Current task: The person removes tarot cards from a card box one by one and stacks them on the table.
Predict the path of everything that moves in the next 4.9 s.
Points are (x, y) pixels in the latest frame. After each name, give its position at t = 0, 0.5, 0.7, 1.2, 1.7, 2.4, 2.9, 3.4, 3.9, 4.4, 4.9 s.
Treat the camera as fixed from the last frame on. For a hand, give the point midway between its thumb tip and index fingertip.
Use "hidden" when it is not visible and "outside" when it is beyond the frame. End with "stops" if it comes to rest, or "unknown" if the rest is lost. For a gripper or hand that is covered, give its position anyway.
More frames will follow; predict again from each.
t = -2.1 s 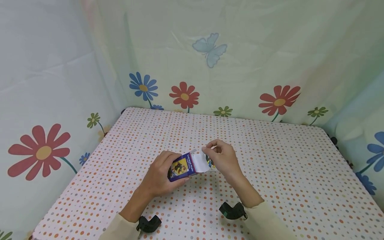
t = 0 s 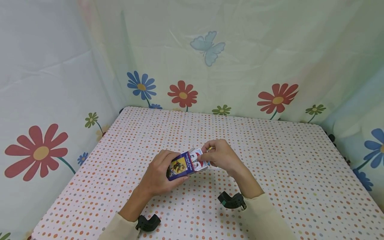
white tarot card with two figures and red wings: (198, 160) (200, 159) (201, 158) (203, 157) (206, 154) (207, 149) (210, 146) (211, 147) (212, 148) (213, 151) (213, 155)
right hand: (209, 157) (214, 155) (217, 155) (223, 152) (227, 147) (229, 141) (232, 137) (231, 138) (230, 139) (229, 141) (226, 144)

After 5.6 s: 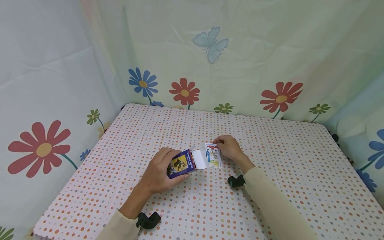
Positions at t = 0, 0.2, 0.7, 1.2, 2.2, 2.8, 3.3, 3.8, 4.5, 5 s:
right hand: (224, 143) (224, 143) (223, 144) (224, 142) (220, 144) (219, 147) (217, 148) (209, 157) (207, 167) (207, 168)

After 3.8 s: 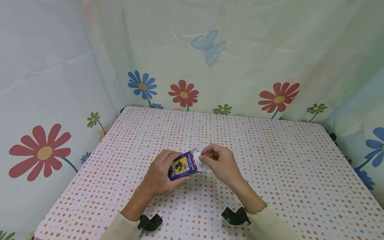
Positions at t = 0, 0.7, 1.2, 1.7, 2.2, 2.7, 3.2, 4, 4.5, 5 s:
blue tarot card with white-robed figure: hidden hidden (195, 160) (199, 160) (200, 159) (201, 156) (202, 152) (205, 151) (208, 151) (209, 149)
right hand: (210, 158) (207, 168) (207, 169) (213, 164) (218, 158) (219, 156) (223, 148) (227, 140) stops

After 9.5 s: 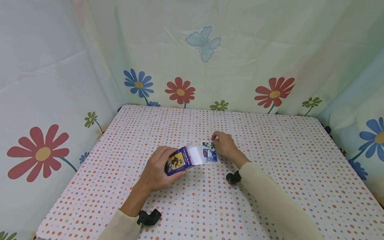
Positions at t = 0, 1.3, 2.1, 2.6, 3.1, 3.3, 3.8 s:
right hand: (221, 140) (218, 139) (212, 146) (212, 149) (208, 155) (205, 157) (201, 161)

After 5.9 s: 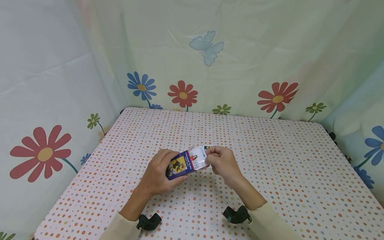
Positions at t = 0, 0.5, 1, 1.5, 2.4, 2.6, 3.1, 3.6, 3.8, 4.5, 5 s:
tarot card with red-robed figure: (199, 158) (199, 155) (200, 152) (203, 150) (210, 148) (211, 150) (212, 153) (211, 156) stops
right hand: (215, 159) (217, 154) (220, 147) (225, 143) (226, 139) (226, 140) (227, 141) (223, 143) stops

